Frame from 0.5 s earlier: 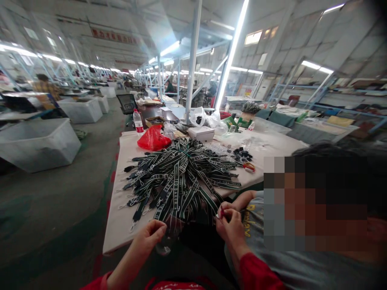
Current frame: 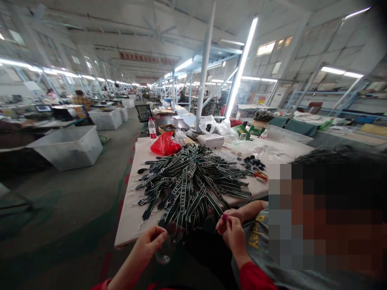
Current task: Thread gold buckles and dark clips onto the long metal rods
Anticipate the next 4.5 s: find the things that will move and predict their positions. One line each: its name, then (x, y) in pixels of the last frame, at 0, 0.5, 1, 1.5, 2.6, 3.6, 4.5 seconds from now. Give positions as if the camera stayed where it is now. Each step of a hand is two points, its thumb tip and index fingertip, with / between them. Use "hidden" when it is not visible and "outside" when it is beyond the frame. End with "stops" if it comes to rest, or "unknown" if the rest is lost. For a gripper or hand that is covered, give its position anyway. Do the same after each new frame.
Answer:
pink utility knife: (226, 219) (156, 234) outside outside outside outside outside
strip of clear tape: (164, 250) (133, 272) outside outside outside outside outside
left hand: (168, 233)/(165, 238) (140, 252)/(139, 256) outside outside outside outside outside
right hand: (227, 220)/(226, 220) (155, 233)/(158, 233) outside outside outside outside (152, 259)/(148, 286)

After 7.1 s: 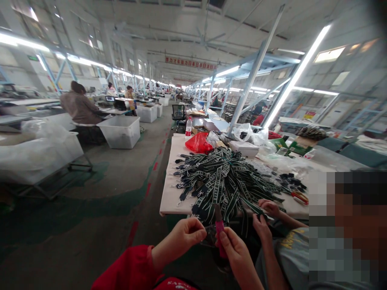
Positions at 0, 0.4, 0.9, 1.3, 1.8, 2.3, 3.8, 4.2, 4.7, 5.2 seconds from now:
pink utility knife: (220, 230) (215, 233) (220, 245) (217, 242) (172, 220) (114, 215) (194, 234) (208, 237) (198, 251) (171, 250)
strip of clear tape: (209, 234) (207, 232) (215, 248) (191, 234) (164, 219) hidden hidden (202, 242) (192, 258) hidden
left hand: (209, 232)/(202, 237) (206, 222)/(201, 230) (221, 235)/(219, 231) (219, 232)/(214, 235) (165, 215)/(170, 218) (110, 208)/(116, 211) (191, 236)/(194, 234) (200, 242)/(199, 243) (193, 250)/(186, 262) (169, 244)/(175, 249)
right hand: (219, 233)/(217, 243) (217, 234)/(212, 235) (225, 245)/(217, 255) (223, 243)/(209, 258) (175, 219)/(175, 217) (121, 212)/(116, 221) (198, 233)/(194, 233) (208, 239)/(205, 244) (200, 247)/(194, 244) (175, 238)/(172, 231)

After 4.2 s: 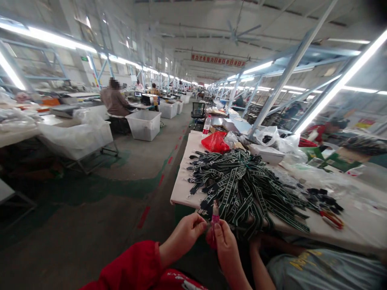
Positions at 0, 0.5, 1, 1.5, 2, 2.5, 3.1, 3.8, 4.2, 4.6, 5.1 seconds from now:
pink utility knife: (215, 222) (204, 231) (181, 223) (175, 205) (201, 230) (214, 221) (209, 219) (176, 199) (182, 209) (198, 222) (206, 230)
strip of clear tape: (209, 226) (198, 234) hidden hidden hidden hidden hidden hidden hidden hidden hidden
left hand: (206, 224)/(206, 226) (199, 227)/(192, 237) (180, 216)/(184, 222) (173, 206)/(166, 208) (201, 231)/(205, 234) (218, 231)/(217, 232) (206, 225)/(205, 231) (163, 201)/(163, 207) (172, 196)/(168, 205) (192, 213)/(189, 222) (202, 222)/(200, 231)
right hand: (215, 223)/(211, 229) (206, 228)/(201, 225) (185, 214)/(182, 209) (175, 207)/(173, 207) (202, 227)/(197, 219) (214, 226)/(209, 221) (205, 216)/(204, 212) (176, 198)/(172, 199) (180, 207)/(179, 215) (200, 221)/(199, 228) (210, 233)/(206, 237)

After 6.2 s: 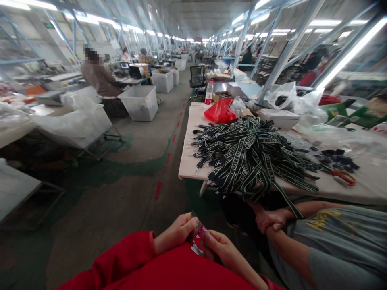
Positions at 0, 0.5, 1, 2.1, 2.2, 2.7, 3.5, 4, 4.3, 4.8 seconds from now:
pink utility knife: (200, 232) (198, 229) (191, 213) (160, 189) (165, 193) (200, 219) (198, 205) (184, 195) (176, 189) (182, 188)
strip of clear tape: (198, 245) (195, 241) (195, 225) hidden hidden hidden hidden hidden hidden hidden
left hand: (200, 219)/(195, 231) (198, 218)/(192, 228) (182, 199)/(177, 213) (155, 185)/(158, 188) (159, 193)/(163, 192) (201, 221)/(207, 219) (203, 202)/(200, 204) (188, 194)/(184, 196) (180, 186)/(176, 190) (183, 185)/(180, 192)
right hand: (205, 232)/(202, 247) (203, 231)/(200, 245) (214, 211)/(194, 220) (169, 196)/(170, 199) (174, 196)/(171, 203) (207, 207)/(206, 212) (202, 209)/(200, 215) (189, 201)/(189, 207) (178, 192)/(180, 203) (181, 191)/(183, 201)

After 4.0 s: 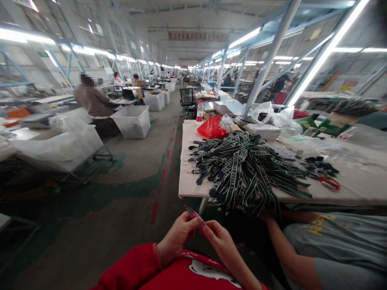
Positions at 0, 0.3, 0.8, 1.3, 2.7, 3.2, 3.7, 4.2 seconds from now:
pink utility knife: (198, 221) (188, 214) (193, 213) (213, 224) (221, 227) (242, 226) (285, 230) (293, 232)
left hand: (203, 219)/(197, 221) (192, 211)/(187, 215) (195, 209)/(191, 217) (216, 220)/(214, 229) (225, 216)/(219, 219) (251, 225)/(239, 227) (289, 222)/(279, 224) (303, 228)/(295, 233)
right hand: (205, 227)/(203, 233) (191, 218)/(193, 230) (194, 216)/(196, 227) (213, 228)/(217, 236) (229, 223)/(219, 231) (251, 230)/(244, 240) (296, 236)/(286, 240) (301, 235)/(286, 232)

